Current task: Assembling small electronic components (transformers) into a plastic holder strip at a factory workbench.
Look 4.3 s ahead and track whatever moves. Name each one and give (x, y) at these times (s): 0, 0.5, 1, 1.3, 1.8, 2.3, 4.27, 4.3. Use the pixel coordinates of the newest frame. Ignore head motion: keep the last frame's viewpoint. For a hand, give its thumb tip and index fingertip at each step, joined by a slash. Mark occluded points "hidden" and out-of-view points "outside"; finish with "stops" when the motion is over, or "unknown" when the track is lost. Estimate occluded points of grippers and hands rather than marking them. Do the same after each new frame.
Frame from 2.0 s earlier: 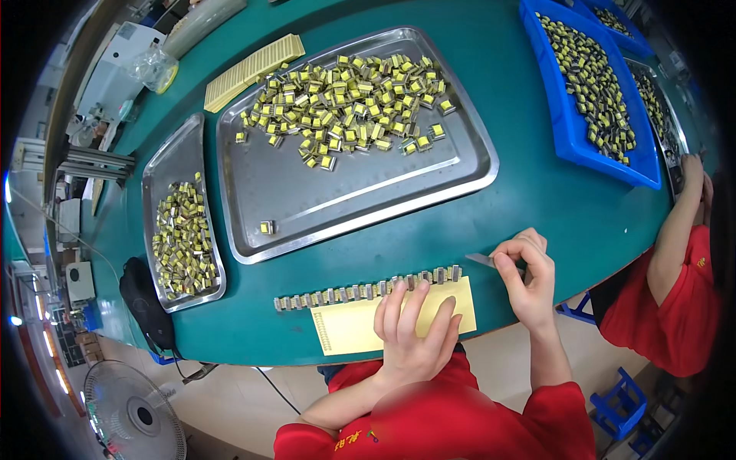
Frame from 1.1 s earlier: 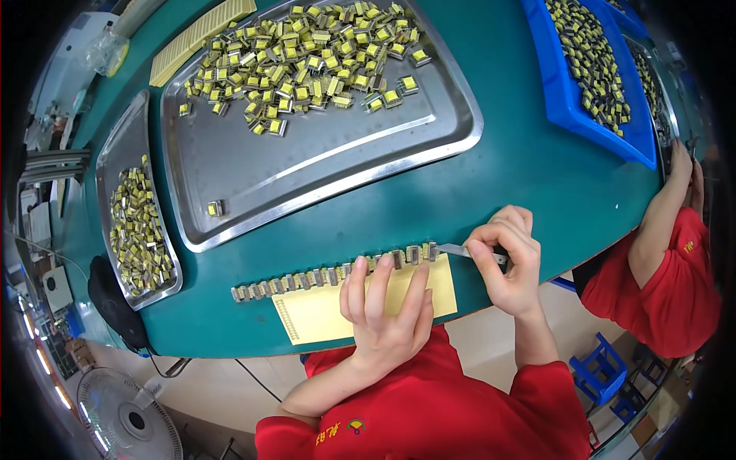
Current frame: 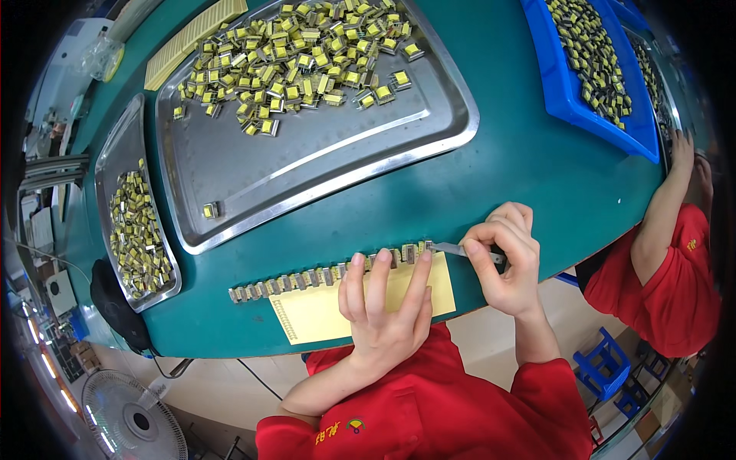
thin metal blade: (457, 250) (464, 224) stops
row of small yellow transformers: (330, 274) (330, 274) (330, 274) (318, 271) (315, 272) (319, 268) (303, 252) (300, 254)
left hand: (416, 292)/(425, 260) (421, 285)/(428, 255) (279, 257)/(250, 213) (295, 250)/(279, 200) (243, 258)/(221, 211) (225, 286)/(218, 268) (303, 260)/(290, 235) (301, 261)/(288, 236)
right hand: (470, 243)/(474, 245) (479, 226)/(482, 228) (418, 250)/(394, 216) (385, 286)/(340, 250) (353, 309)/(298, 268) (305, 308)/(259, 282) (336, 254)/(313, 232) (334, 255)/(310, 233)

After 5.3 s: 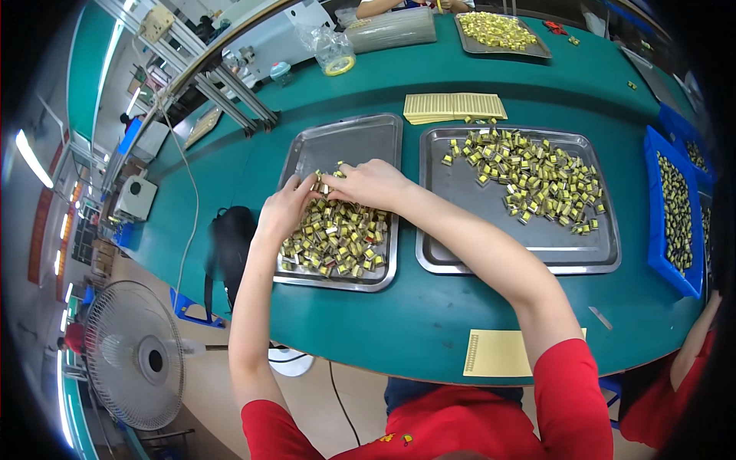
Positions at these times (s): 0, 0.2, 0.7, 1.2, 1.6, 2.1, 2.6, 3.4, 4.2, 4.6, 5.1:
heap of small yellow transformers: (527, 175) (527, 175) (527, 175) (527, 175) (527, 175) (522, 174) (521, 177) (518, 205) (520, 221) (528, 215) (528, 215)
small yellow transformer: hidden hidden hidden hidden hidden hidden hidden hidden hidden (453, 253) (446, 294)
left hand: (314, 197)/(313, 179) (314, 196)/(308, 183) (304, 195)/(304, 181) (307, 176)/(304, 167) (419, 136)/(422, 135) (460, 122)/(463, 130) (468, 127)/(468, 133) (461, 181)/(457, 174) (462, 230)/(458, 211) (450, 267)/(444, 245) (443, 307)/(442, 281)
right hand: (331, 199)/(327, 180) (322, 196)/(322, 180) (325, 188)/(327, 172) (346, 164)/(348, 163) (456, 124)/(456, 108) (488, 127)/(490, 126) (478, 139)/(482, 131) (478, 182)/(471, 174) (479, 207)/(468, 190) (463, 194)/(458, 185) (459, 213)/(457, 196)

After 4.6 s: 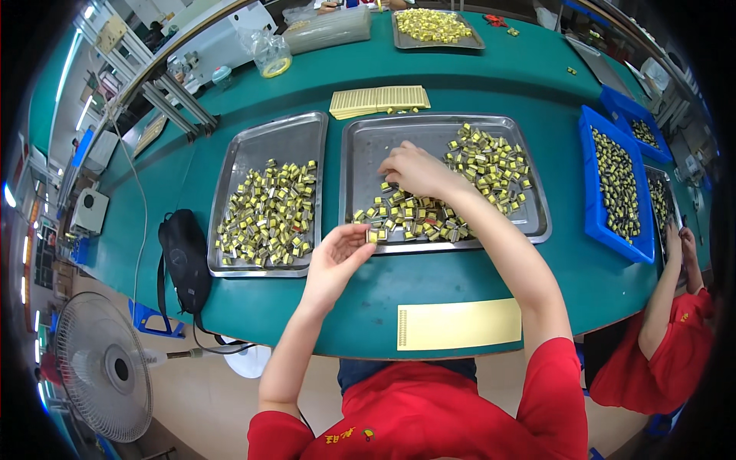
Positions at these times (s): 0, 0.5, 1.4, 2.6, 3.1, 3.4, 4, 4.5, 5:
small yellow transformer: (376, 235) (369, 272) (395, 292) stops
small yellow transformer: (386, 185) (377, 184) (426, 293) (411, 297) stops
left hand: (374, 248)/(367, 228) (368, 285)/(365, 261) (390, 300)/(389, 281) (389, 308)/(391, 284) (391, 309)/(398, 284) (390, 309)/(398, 282) (390, 310)/(397, 280) (385, 311)/(391, 280) (358, 227)/(352, 221)
right hand: (387, 179)/(383, 171) (380, 197)/(378, 182) (427, 307)/(423, 285) (416, 309)/(417, 289) (415, 309)/(411, 290) (414, 310)/(410, 291) (422, 311)/(416, 286) (416, 330)/(418, 295) (398, 231)/(393, 219)

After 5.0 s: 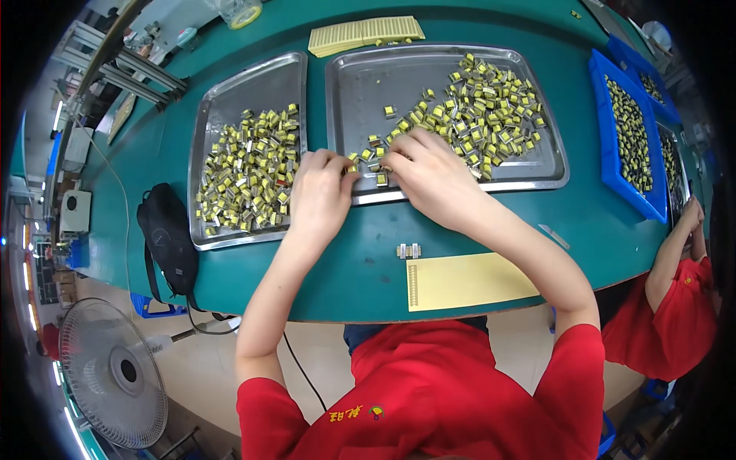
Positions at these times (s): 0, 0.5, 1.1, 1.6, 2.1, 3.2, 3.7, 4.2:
small yellow transformer: (348, 168) (342, 172) (407, 227) (420, 238) (420, 236) (376, 217) (145, 141) (385, 217)
small yellow transformer: hidden (369, 163) (434, 236) (449, 248) (454, 243) (473, 233) (683, 315) (701, 322)
left hand: (352, 173)/(345, 167) (346, 179)/(341, 160) (397, 234)/(406, 212) (414, 249)/(422, 219) (416, 247)/(416, 222) (378, 225)/(328, 177) (151, 151)/(88, 161) (385, 225)/(307, 146)
right hand: (399, 175)/(393, 162) (372, 170)/(374, 159) (440, 231)/(424, 224) (457, 245)/(446, 235) (461, 238)/(449, 231) (481, 230)/(498, 184) unknown

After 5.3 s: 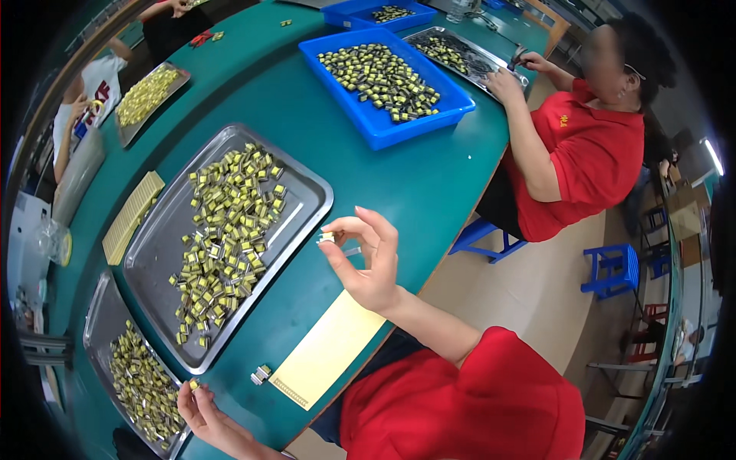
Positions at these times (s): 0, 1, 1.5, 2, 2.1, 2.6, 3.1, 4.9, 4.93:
small yellow transformer: (193, 385) (230, 387) (247, 372) (266, 365) stops
small yellow transformer: (328, 238) (303, 285) (274, 357) (278, 350) (279, 350) (272, 359) stops
left hand: (197, 390)/(185, 379) (243, 395)/(224, 374) (261, 379)/(242, 359) (279, 372)/(263, 359) (281, 372)/(266, 358) stops
right hand: (323, 249)/(356, 210) (317, 291)/(305, 261) (295, 360)/(268, 330) (299, 351)/(272, 330) (299, 350)/(272, 333) (296, 359)/(262, 349) (295, 362)/(260, 351) (326, 226)/(309, 220) (325, 225)/(308, 220)

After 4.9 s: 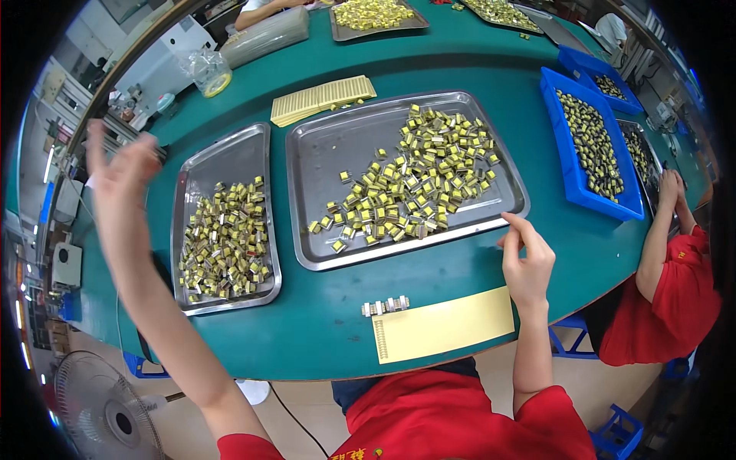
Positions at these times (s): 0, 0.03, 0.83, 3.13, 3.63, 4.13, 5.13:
small yellow transformer: hidden hidden hidden (402, 254) (424, 271) (421, 258) (429, 269)
small yellow transformer: hidden hidden (332, 245) (332, 245) (332, 245) (332, 245) (381, 291)
left hand: (153, 157)/(117, 133) (119, 134)/(87, 126) (135, 358)/(96, 293) unknown
right hand: (513, 229)/(505, 215) (513, 228)/(505, 214) (494, 245)/(482, 229) (407, 267)/(399, 247) (428, 285)/(419, 264) (431, 259)/(419, 243) (437, 271)/(424, 252)

